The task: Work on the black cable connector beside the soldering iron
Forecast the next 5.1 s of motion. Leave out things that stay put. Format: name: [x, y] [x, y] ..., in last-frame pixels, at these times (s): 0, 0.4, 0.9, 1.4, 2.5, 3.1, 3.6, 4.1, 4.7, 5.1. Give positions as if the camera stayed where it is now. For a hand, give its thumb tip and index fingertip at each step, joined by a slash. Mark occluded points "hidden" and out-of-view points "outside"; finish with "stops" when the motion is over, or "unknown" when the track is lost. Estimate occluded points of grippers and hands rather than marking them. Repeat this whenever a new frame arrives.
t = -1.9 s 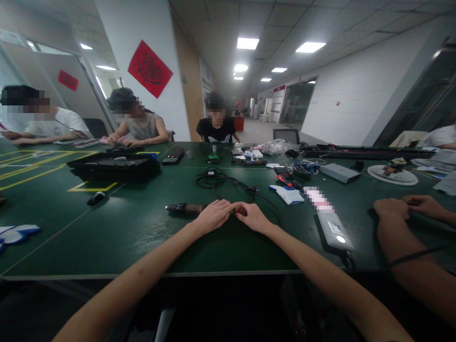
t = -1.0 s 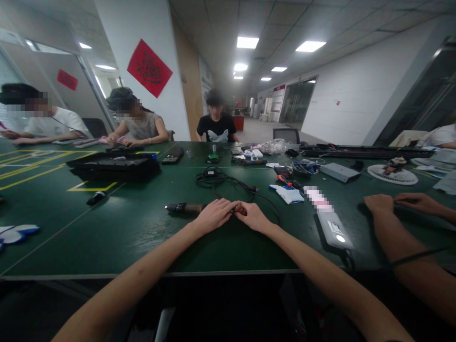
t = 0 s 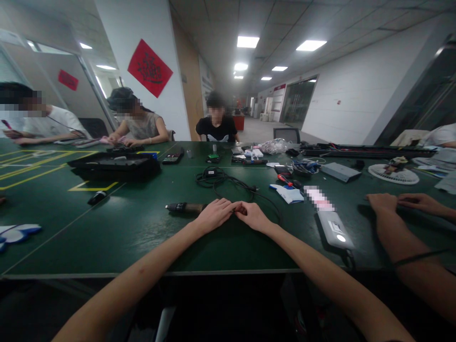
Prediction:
left hand: [230, 213]/[241, 203] [230, 214]/[240, 203] [230, 214]/[240, 203] [230, 214]/[241, 203] [229, 213]/[240, 202] [230, 214]/[240, 203] [231, 213]/[232, 210] [228, 213]/[234, 208] [230, 213]/[236, 206] [231, 213]/[239, 206]

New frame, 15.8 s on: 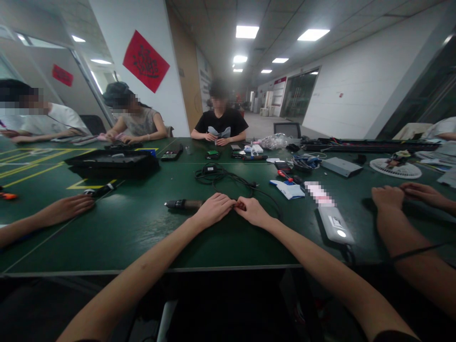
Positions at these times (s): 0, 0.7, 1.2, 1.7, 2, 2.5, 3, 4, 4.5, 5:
dark soldering iron: [195, 204] [195, 205] [195, 205] [196, 205] [196, 205] [195, 205] [195, 206] [193, 205] [163, 207] hidden
black cable with connector: [232, 179] [232, 178] [231, 178] [231, 179] [231, 179] [231, 179] [231, 179] [231, 178] [225, 186] [217, 188]
left hand: [231, 209]/[236, 204] [230, 209]/[241, 200] [230, 209]/[241, 199] [230, 209]/[241, 198] [231, 209]/[241, 199] [230, 209]/[242, 199] [230, 209]/[242, 199] [231, 205]/[229, 203] [202, 190]/[199, 189] unknown
right hand: [236, 209]/[237, 208] [236, 209]/[235, 207] [236, 210]/[235, 207] [236, 209]/[235, 207] [236, 209]/[235, 207] [236, 209]/[235, 207] [236, 209]/[235, 207] [239, 204]/[240, 205] [246, 199]/[244, 198] [245, 202]/[243, 200]

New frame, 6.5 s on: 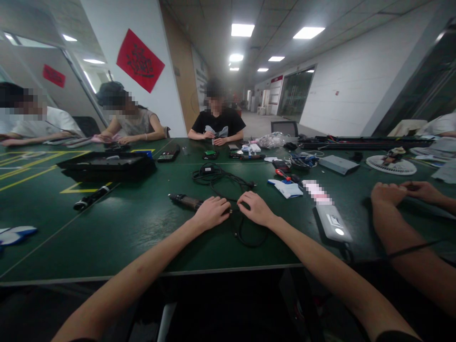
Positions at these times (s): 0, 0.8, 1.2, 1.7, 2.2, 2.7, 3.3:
right hand: [241, 204]/[239, 205] [244, 210]/[245, 209] [237, 213]/[237, 213] [236, 215]/[233, 214] [237, 206]/[238, 207] [235, 212]/[235, 212] [237, 215]/[240, 215]

